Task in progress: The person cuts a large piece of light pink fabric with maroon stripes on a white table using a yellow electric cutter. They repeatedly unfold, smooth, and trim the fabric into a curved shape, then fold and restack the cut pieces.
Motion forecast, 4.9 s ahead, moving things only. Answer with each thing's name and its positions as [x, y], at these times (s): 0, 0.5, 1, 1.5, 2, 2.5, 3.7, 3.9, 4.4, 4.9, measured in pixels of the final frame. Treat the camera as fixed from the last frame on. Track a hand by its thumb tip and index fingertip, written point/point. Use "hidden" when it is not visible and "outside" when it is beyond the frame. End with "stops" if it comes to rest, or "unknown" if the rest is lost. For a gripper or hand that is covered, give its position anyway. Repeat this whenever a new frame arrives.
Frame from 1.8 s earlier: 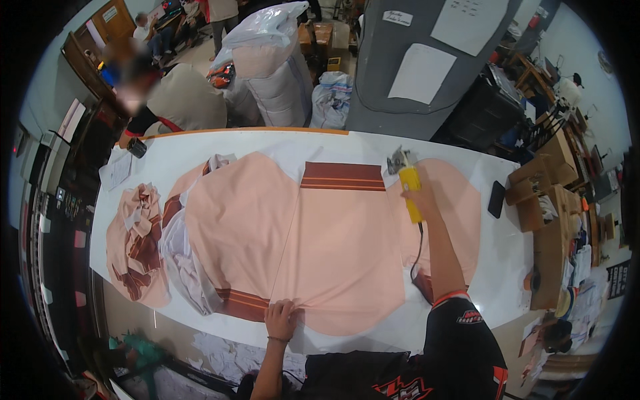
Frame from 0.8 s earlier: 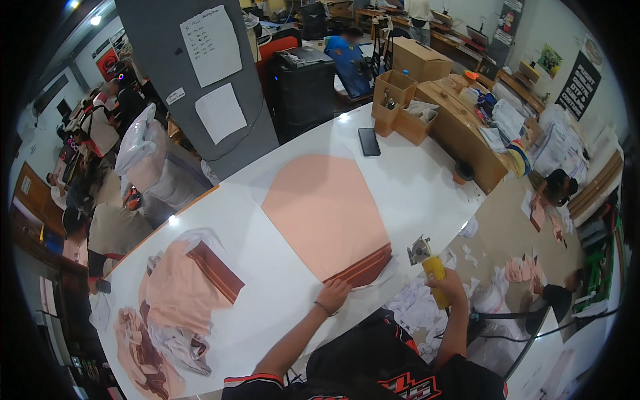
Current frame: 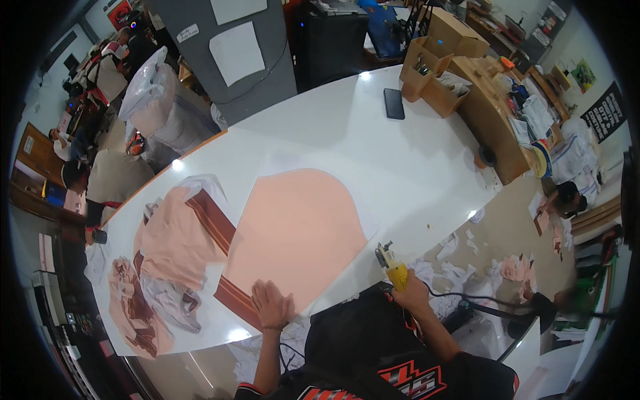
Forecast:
yellow electric fabric cutter: [396, 273] [389, 260] [381, 239] [372, 207] [361, 183] [337, 166] [269, 163] [296, 155] [426, 242] [430, 274]
pink sleeve piece with maroon cuff: [292, 242] [286, 246] [284, 245] [282, 239] [281, 237] [282, 241] [276, 243] [277, 243] [284, 238] [336, 194]
left hand: [289, 299]/[267, 283] [288, 306]/[268, 292] [289, 306]/[267, 293] [290, 307]/[268, 294] [289, 310]/[266, 301] [304, 323]/[283, 320] [288, 310]/[267, 306] [283, 307]/[263, 305] [293, 228]/[274, 220] [393, 213]/[395, 195]
right hand: [394, 290]/[408, 277] [388, 277]/[403, 263] [382, 259]/[396, 244] [376, 227]/[388, 210] [372, 200]/[375, 180] [353, 178]/[347, 157] [282, 173]/[279, 159] [305, 167]/[303, 155] [424, 256]/[425, 246] [423, 289]/[428, 278]

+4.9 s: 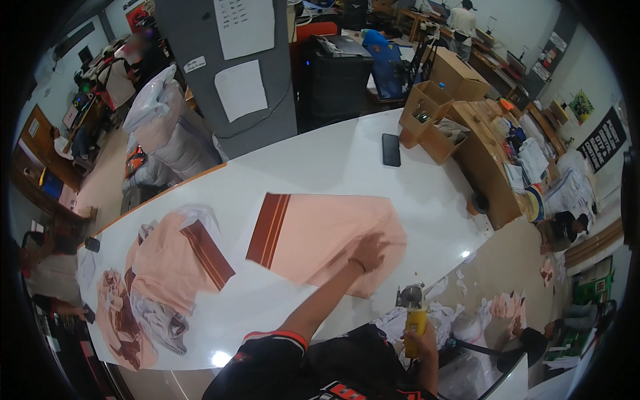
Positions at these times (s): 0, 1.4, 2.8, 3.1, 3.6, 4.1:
yellow electric fabric cutter: [415, 319] [413, 303] [398, 288] [393, 277] [380, 249] [363, 214]
pink sleeve piece with maroon cuff: [328, 238] [321, 260] [289, 280] stops
left hand: [382, 259]/[385, 242] [337, 287]/[321, 265] [261, 335]/[236, 321] stops
right hand: [407, 333]/[412, 323] [405, 317]/[412, 310] [397, 304]/[410, 290] [392, 294]/[406, 279] [381, 266]/[392, 252] [366, 231]/[376, 218]

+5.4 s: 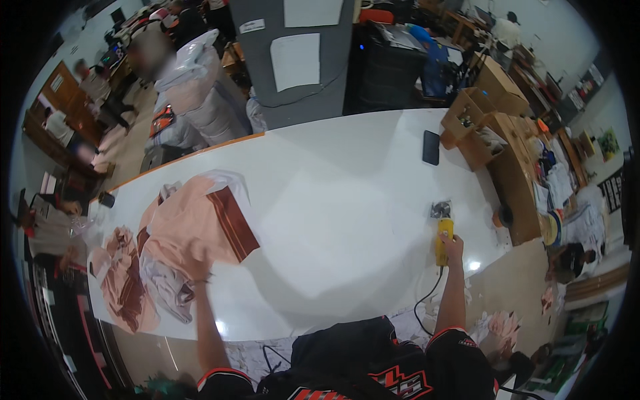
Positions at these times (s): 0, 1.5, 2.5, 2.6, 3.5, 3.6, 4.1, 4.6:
yellow electric fabric cutter: [444, 230] [451, 228] [451, 228] [451, 228] [447, 217] [447, 219] [405, 251] [421, 278]
pink fabric sheet with maroon stripes: [200, 222] [274, 336] [283, 228] [290, 218] [289, 211] [289, 211] [306, 208] [316, 223]
left hand: [201, 246]/[190, 238] [219, 360]/[220, 358] [208, 310]/[207, 306] [236, 306]/[232, 303] [292, 304]/[286, 294] [292, 303]/[286, 294] [296, 308]/[289, 295] [311, 333]/[307, 324]
right hand: [443, 234]/[446, 236] [341, 267]/[336, 256] [442, 231]/[433, 212] [435, 235]/[426, 215] [440, 212]/[442, 213] [441, 215]/[441, 216] [404, 255]/[411, 250] [417, 286]/[428, 275]

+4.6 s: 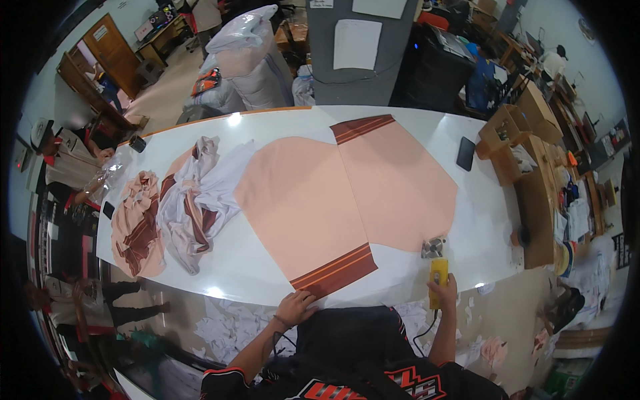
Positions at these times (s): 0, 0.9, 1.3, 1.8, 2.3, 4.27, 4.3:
yellow electric fabric cutter: [438, 270] [412, 313] [408, 305] [400, 288] [393, 280] [348, 166] [347, 164]
pink fabric sheet with maroon stripes: [348, 197] [348, 208] [349, 206] [348, 205] [345, 206] [331, 208] [331, 208]
left hand: [316, 308]/[315, 297] [309, 293]/[298, 271] [309, 293]/[297, 271] [310, 294]/[298, 271] [311, 294]/[297, 271] [313, 297]/[299, 278] [312, 297]/[299, 278]
right hand: [429, 282]/[441, 274] [411, 332]/[423, 317] [405, 319]/[418, 308] [402, 302]/[414, 289] [398, 294]/[410, 282] [361, 187]/[375, 177] [360, 185]/[374, 174]

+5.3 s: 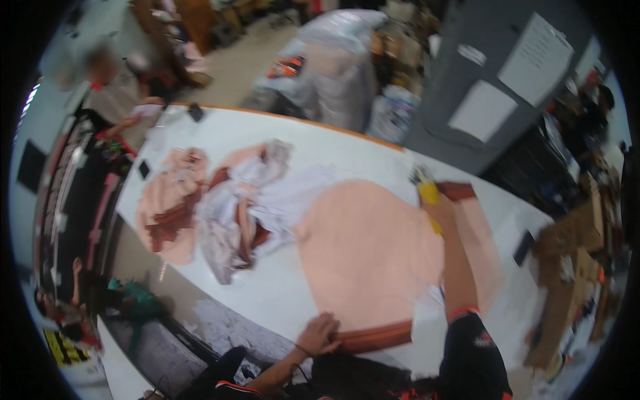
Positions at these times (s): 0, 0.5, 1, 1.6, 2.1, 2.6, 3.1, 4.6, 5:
yellow electric fabric cutter: [428, 193] [463, 267] [488, 339] [476, 354] [482, 349] [480, 351] [464, 346] [430, 374] [427, 373]
pink fabric sheet with maroon stripes: [365, 260] [359, 268] [365, 261] [298, 217] stops
pink sleeve piece with maroon cuff: [474, 245] [474, 245] [474, 245] [474, 245] [467, 261] [426, 262] [391, 275] [413, 297] [412, 298]
left hand: [340, 341]/[337, 321] [343, 331]/[335, 309] [340, 286]/[337, 279] [352, 221]/[342, 205] [441, 235]/[438, 210] [375, 247]/[364, 221] [328, 277]/[312, 254] [327, 272]/[320, 250] [335, 291]/[330, 263]
right hand: [423, 201]/[430, 199] [459, 279]/[462, 275] [480, 344]/[481, 343] [471, 357]/[469, 356] [478, 347]/[472, 347] [479, 355]/[471, 355] [458, 349]/[457, 348] [420, 381]/[428, 380] [414, 380]/[425, 381]

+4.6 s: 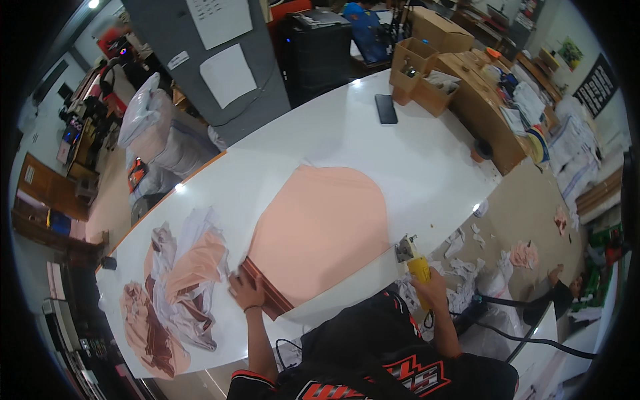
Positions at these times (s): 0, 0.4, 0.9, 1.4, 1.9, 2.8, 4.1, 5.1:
yellow electric fabric cutter: [417, 267] [414, 269] [410, 278] [405, 266] [400, 241] [389, 189] [325, 164] [406, 211]
pink sleeve piece with maroon cuff: [318, 235] [313, 237] [312, 243] [311, 242] [309, 241] [308, 243] [311, 249] [178, 325]
left hand: [259, 279]/[239, 270] [276, 286]/[252, 272] [273, 306]/[246, 295] [273, 306]/[245, 295] [273, 307]/[245, 296] [277, 310]/[249, 306] [296, 321]/[269, 325] [147, 325]/[149, 328]
right hand: [413, 280]/[424, 272] [409, 285]/[424, 275] [406, 293]/[422, 280] [401, 280]/[417, 269] [397, 258]/[413, 247] [396, 204]/[401, 190] [339, 170]/[330, 153] [405, 219]/[403, 212]

